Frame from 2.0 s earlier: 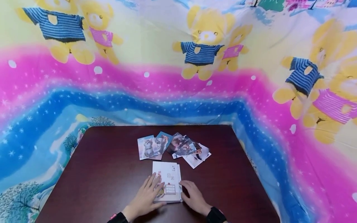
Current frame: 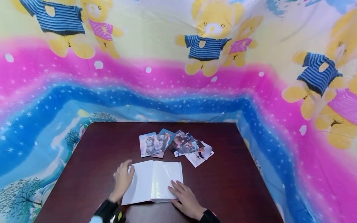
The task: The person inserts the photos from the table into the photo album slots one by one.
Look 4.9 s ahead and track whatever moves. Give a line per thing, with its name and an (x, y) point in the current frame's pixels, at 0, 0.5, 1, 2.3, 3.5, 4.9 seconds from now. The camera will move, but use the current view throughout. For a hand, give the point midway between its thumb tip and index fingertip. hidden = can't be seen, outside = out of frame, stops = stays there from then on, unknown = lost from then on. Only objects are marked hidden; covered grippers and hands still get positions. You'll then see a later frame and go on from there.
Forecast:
pastel kitten photo: (148, 144) (148, 144) (148, 144) (161, 163) (171, 143) (169, 147)
left hand: (132, 164) (142, 152) (142, 153) (149, 173) (166, 173) (166, 174)
right hand: (170, 195) (170, 194) (170, 195) (170, 170) (181, 142) (179, 146)

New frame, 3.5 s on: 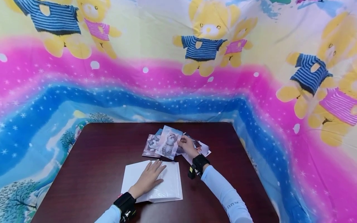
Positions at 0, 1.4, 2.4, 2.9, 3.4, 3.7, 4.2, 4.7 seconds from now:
pastel kitten photo: (168, 142) (166, 147) (162, 164) (161, 167) (162, 168) (162, 173) (164, 180) (158, 173)
left hand: (164, 173) (163, 173) (162, 173) (161, 173) (160, 172) (161, 172) (163, 171) (154, 160)
right hand: (178, 142) (176, 146) (164, 151) (165, 158) (167, 158) (166, 160) (168, 162) (161, 157)

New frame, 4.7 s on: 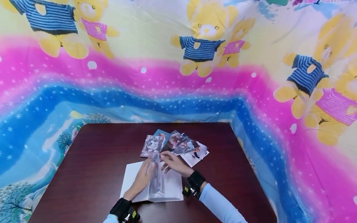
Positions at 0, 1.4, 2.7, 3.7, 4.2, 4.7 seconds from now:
gray and white cat photo: (152, 146) (152, 146) (159, 143) (163, 172) (171, 149) (166, 143)
left hand: (153, 161) (142, 152) (149, 150) (154, 169) (160, 171) (164, 175)
right hand: (160, 158) (170, 179) (170, 160) (172, 168) (180, 146) (176, 143)

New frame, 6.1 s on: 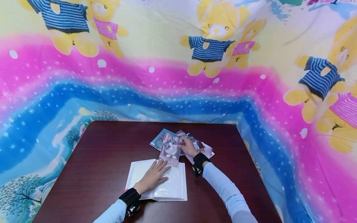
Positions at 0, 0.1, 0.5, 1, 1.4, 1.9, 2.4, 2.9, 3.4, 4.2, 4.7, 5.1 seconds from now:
gray and white cat photo: (171, 150) (170, 152) (168, 159) (168, 167) (167, 174) (167, 178) (166, 178) (161, 162) hidden hidden hidden hidden
left hand: (169, 173) (169, 173) (169, 173) (169, 173) (169, 172) (169, 173) (167, 170) (161, 157) (135, 163) (150, 151) (154, 146) (153, 145)
right hand: (178, 143) (177, 142) (173, 147) (172, 153) (172, 157) (172, 161) (171, 158) (164, 149) (167, 173) (172, 173) (182, 174) (181, 170)

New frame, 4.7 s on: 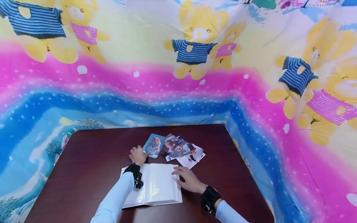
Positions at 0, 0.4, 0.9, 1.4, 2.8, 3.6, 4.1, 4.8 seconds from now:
blue hamster photo: (153, 146) (151, 145) (154, 149) (156, 167) (162, 146) (164, 146) (164, 151) (160, 160)
left hand: (144, 152) (142, 151) (143, 159) (146, 166) (163, 179) (163, 178) (163, 178) (164, 182)
right hand: (174, 178) (172, 175) (167, 155) (166, 171) (170, 145) (173, 145) (171, 149) (165, 145)

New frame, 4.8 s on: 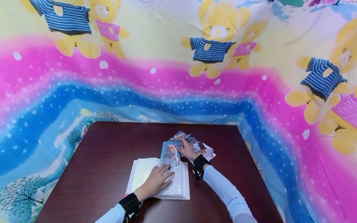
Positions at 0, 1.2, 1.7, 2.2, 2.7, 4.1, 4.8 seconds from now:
blue hamster photo: (170, 156) (169, 175) (169, 176) (162, 171) hidden hidden hidden
dark portrait photo: (179, 138) (179, 138) (179, 138) (179, 138) (179, 138) (177, 142) (179, 145)
left hand: (173, 178) (167, 189) (168, 189) (161, 166) (139, 163) (161, 174) (164, 145)
right hand: (176, 142) (174, 156) (173, 160) (167, 152) (165, 163) (176, 152) (178, 152)

